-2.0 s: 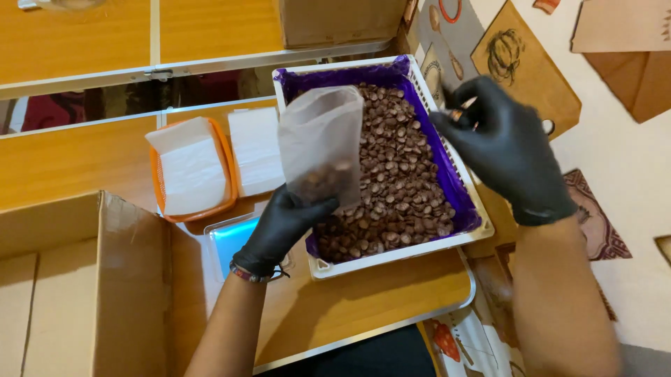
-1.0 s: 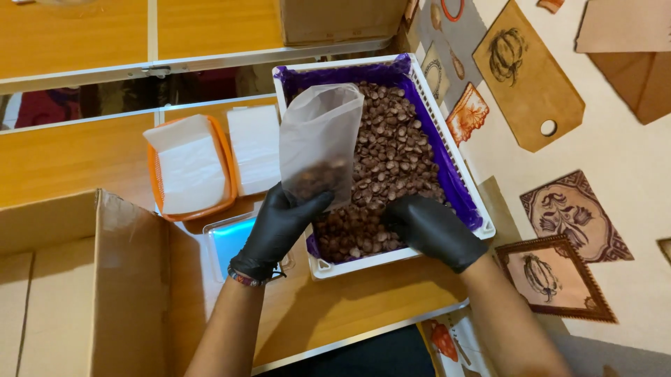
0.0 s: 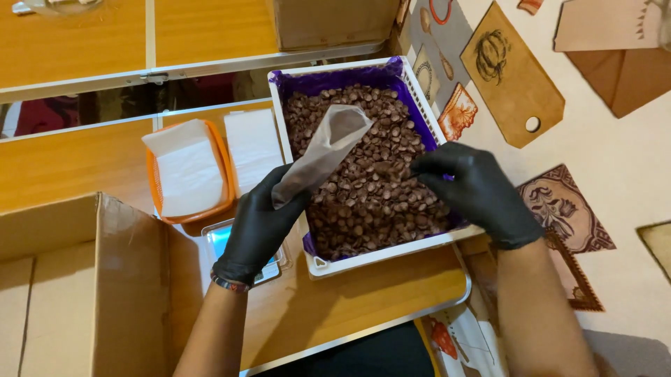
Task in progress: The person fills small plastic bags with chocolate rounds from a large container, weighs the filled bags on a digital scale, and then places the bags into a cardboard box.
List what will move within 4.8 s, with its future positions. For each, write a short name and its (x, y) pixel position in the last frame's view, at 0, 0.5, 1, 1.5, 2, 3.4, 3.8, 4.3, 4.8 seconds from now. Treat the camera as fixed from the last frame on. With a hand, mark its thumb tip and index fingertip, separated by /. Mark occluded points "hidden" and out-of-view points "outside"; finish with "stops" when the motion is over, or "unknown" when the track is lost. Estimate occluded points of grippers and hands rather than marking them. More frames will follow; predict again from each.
translucent plastic bag of chocolate rounds: (322, 154) (351, 167) (351, 164) (303, 144) (299, 143) (311, 144) (320, 150) (352, 161) (342, 153)
black plastic spoon: (409, 171) (415, 136) (396, 110) (388, 158) (361, 163) (374, 203) (419, 145) (397, 130) (434, 81)
left hand: (312, 192)/(304, 162) (329, 201)/(325, 168) (345, 209)/(350, 184) (327, 189)/(319, 167) (321, 190)/(312, 167) (315, 189)/(307, 162) (302, 183)/(297, 157) (332, 194)/(332, 167) (338, 198)/(341, 179)
right hand: (418, 180)/(410, 169) (422, 136)/(410, 133) (404, 104)/(416, 96) (395, 166)/(392, 162) (368, 171)/(364, 165) (375, 209)/(369, 202) (423, 161)/(420, 149) (401, 130)/(395, 122) (445, 85)/(442, 75)

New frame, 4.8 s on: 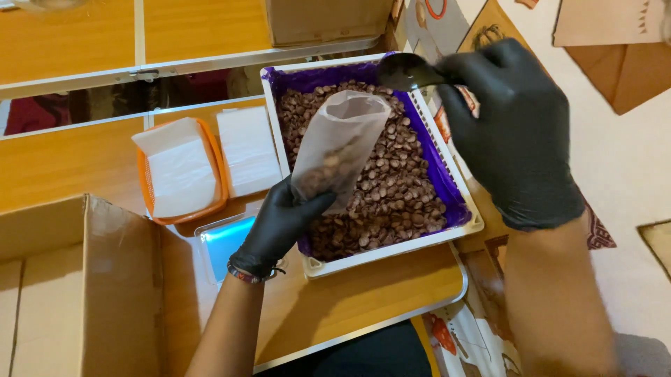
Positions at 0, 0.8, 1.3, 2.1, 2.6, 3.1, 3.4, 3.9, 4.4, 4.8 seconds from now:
translucent plastic bag of chocolate rounds: (338, 150) (349, 161) (348, 154) (354, 171) (350, 179) (339, 169) (346, 170) (357, 180) (354, 220) (377, 258)
black plastic spoon: (432, 74) (398, 218) stops
left hand: (333, 196)/(337, 176) (359, 222)/(353, 184) (354, 215)/(339, 167) (344, 214)/(344, 183) (339, 217)/(340, 185) (347, 217)/(332, 175) (350, 224)/(335, 179) (352, 220)/(340, 183) (334, 250)/(345, 221) (338, 284)/(357, 252)
right hand: (443, 79)/(440, 69) (369, 156)/(374, 154) (348, 198)/(354, 151) (361, 166)/(373, 123) (351, 133)/(351, 133) (359, 159)/(357, 155) (366, 166)/(367, 157) (370, 177)/(373, 160) (401, 186)/(390, 180) (386, 215)/(347, 184)

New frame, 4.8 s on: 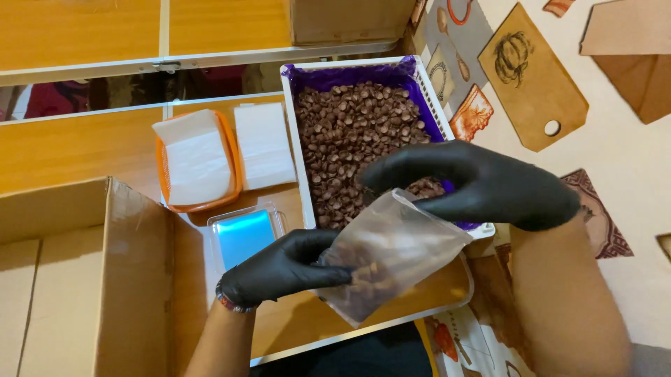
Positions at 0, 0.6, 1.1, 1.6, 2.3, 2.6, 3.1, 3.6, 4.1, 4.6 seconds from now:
translucent plastic bag of chocolate rounds: (390, 254) (374, 264) (369, 251) (353, 241) (350, 253) (364, 249) (373, 282) (363, 267) (354, 207) (376, 205)
left hand: (349, 279)/(369, 250) (340, 280)/(357, 259) (330, 272)/(345, 246) (322, 262)/(336, 247) (313, 276)/(330, 252) (328, 276)/(343, 256) (331, 299)/(347, 282) (327, 287)/(341, 276) (277, 189)/(268, 161) (371, 206)/(380, 170)
right hand: (403, 212)/(365, 180) (398, 189)/(375, 193) (394, 195)/(385, 188) (410, 237)/(409, 226) (437, 190)/(411, 172) (406, 216)/(388, 212) (388, 228)/(373, 224) (403, 189)/(385, 175) (391, 209)/(381, 202) (392, 196)/(390, 191)

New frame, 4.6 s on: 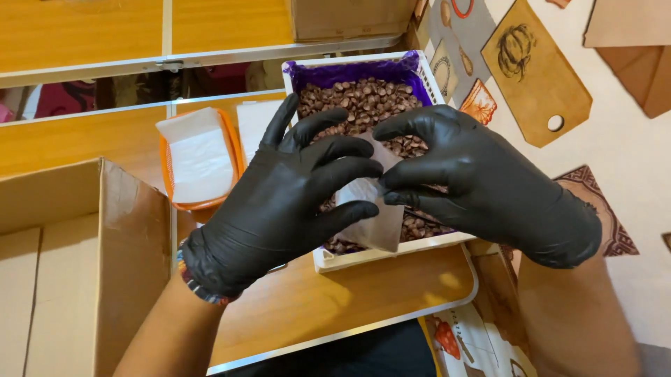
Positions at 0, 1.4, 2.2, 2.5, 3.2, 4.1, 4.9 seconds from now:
translucent plastic bag of chocolate rounds: (372, 204) (372, 205) (400, 260) (384, 282) (369, 255) (345, 250) (264, 209)
left hand: (367, 204)/(375, 169) (361, 194)/(359, 198) (350, 303)/(368, 215) (362, 330)/(388, 284) (340, 309)/(350, 270) (326, 300)/(335, 262) (216, 259)/(192, 241)
right hand: (388, 194)/(386, 190) (408, 205)/(405, 200) (412, 254)/(400, 259) (423, 269)/(407, 271) (443, 221)/(421, 227) (357, 235)/(388, 244) (260, 192)/(262, 203)

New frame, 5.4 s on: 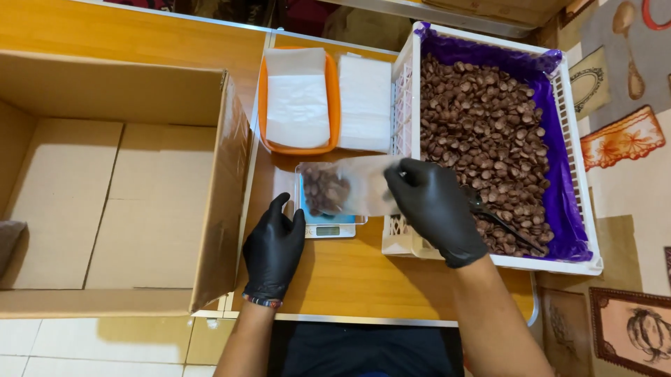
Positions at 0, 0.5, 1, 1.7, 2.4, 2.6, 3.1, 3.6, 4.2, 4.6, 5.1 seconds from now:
translucent plastic bag of chocolate rounds: (349, 187) (327, 191) (339, 190) (348, 193) (348, 193) (348, 193) (344, 184) (400, 152) (427, 163) (423, 167) (415, 172)
left hand: (298, 210)/(287, 197) (296, 212)/(289, 194) (298, 212)/(289, 194) (240, 249)/(218, 229) (299, 305)/(300, 286) (296, 229)/(285, 202) (295, 210)/(288, 183) (300, 234)/(290, 231) (300, 228)/(291, 229) (300, 228)/(292, 229) (312, 235)/(295, 229)
right hand: (380, 172)/(380, 186) (348, 194)/(331, 164) (330, 213)/(314, 178) (347, 270)/(345, 242) (346, 269)/(360, 231) (346, 264)/(379, 218) (334, 243)/(372, 197) (383, 236)/(420, 166) (425, 236)/(460, 183) (424, 230)/(456, 181) (423, 239)/(452, 188)

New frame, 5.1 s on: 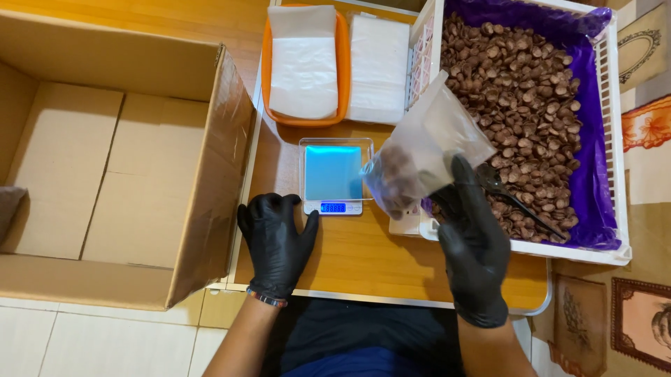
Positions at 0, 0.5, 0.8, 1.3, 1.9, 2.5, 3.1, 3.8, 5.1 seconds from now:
translucent plastic bag of chocolate rounds: (427, 149) (525, 232) (583, 208) (552, 159) (472, 127) (379, 125) (348, 171) stops
left hand: (315, 212)/(297, 206) (307, 204)/(297, 200) (304, 206)/(294, 201) (303, 205)/(295, 200) (293, 181)/(287, 169) (296, 191)/(295, 176) (296, 188)/(293, 176) (310, 189)/(289, 163) (303, 201)/(289, 167)
right hand: (431, 223)/(467, 168) (582, 266)/(603, 240) (632, 244)/(658, 222) (556, 197)/(583, 168) (492, 213)/(528, 151) (373, 207)/(413, 124) (346, 227)/(386, 180) (360, 251)/(397, 200) (365, 226)/(368, 184)

